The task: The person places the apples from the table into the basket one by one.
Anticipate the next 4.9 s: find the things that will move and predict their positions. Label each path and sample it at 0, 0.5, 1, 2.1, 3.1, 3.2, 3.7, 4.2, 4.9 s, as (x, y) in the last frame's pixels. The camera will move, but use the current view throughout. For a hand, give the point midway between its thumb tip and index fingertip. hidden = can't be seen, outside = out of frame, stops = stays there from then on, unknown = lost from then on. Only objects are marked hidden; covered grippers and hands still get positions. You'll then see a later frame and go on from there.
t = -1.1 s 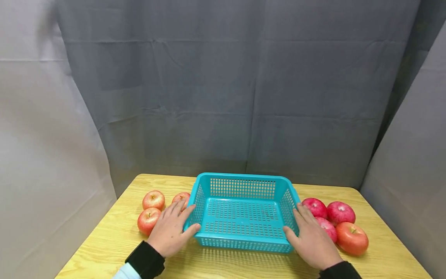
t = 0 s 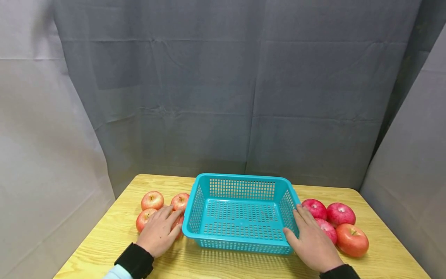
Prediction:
red-yellow apple: (175, 226) (175, 226) (175, 225) (175, 226) (174, 217) (174, 216) (175, 210) (180, 202) (200, 192)
left hand: (190, 214) (193, 219) (194, 224) (192, 221) (189, 211) (189, 209) (190, 204) (194, 198) (215, 189)

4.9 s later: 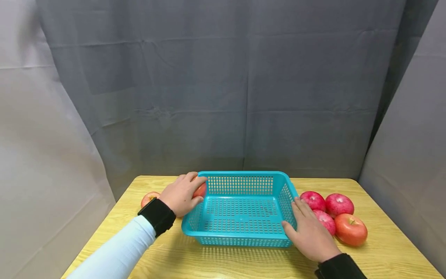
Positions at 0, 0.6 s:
red-yellow apple: (197, 190) (230, 188)
left hand: (212, 187) (244, 188)

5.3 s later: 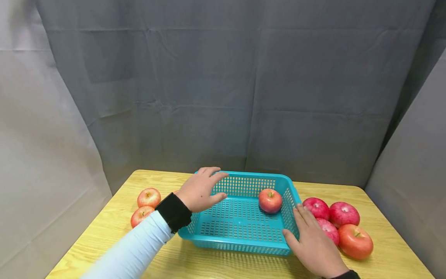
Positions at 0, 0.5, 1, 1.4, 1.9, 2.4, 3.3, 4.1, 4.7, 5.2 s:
red-yellow apple: (178, 203) (178, 203) (178, 203) (178, 203) (178, 202) (179, 201) (179, 200) (176, 189) (182, 177) (195, 173)
left hand: (233, 183) (201, 179) (190, 185) (189, 191) (193, 195) (194, 196) (196, 198) (189, 187) (195, 175) (208, 172)

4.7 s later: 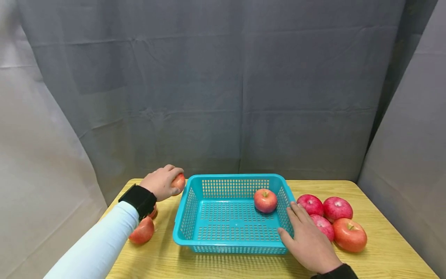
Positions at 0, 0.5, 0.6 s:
red-yellow apple: (176, 183) (189, 178) (193, 178)
left hand: (190, 180) (202, 176) (205, 176)

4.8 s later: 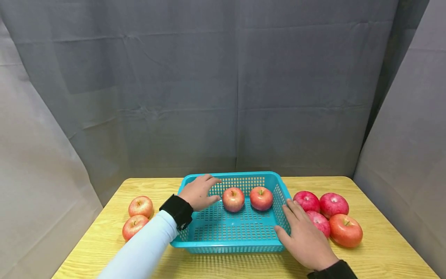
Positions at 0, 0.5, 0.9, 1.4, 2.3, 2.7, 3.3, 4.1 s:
red-yellow apple: (135, 229) (135, 229) (135, 229) (135, 229) (138, 229) (139, 229) (149, 208) (176, 188)
left hand: (227, 188) (219, 185) (199, 190) (172, 206) (154, 220) (156, 222) (165, 204) (190, 185)

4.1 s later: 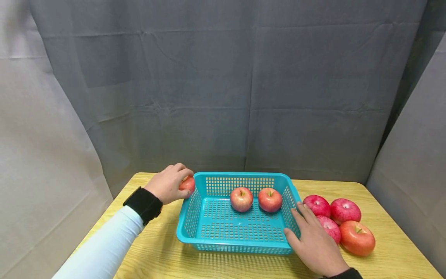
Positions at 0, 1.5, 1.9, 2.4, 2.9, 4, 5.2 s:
red-yellow apple: (185, 185) (215, 193) (213, 197) (212, 198) stops
left hand: (198, 183) (228, 190) (227, 193) (226, 194) (224, 185) (179, 187) (170, 189)

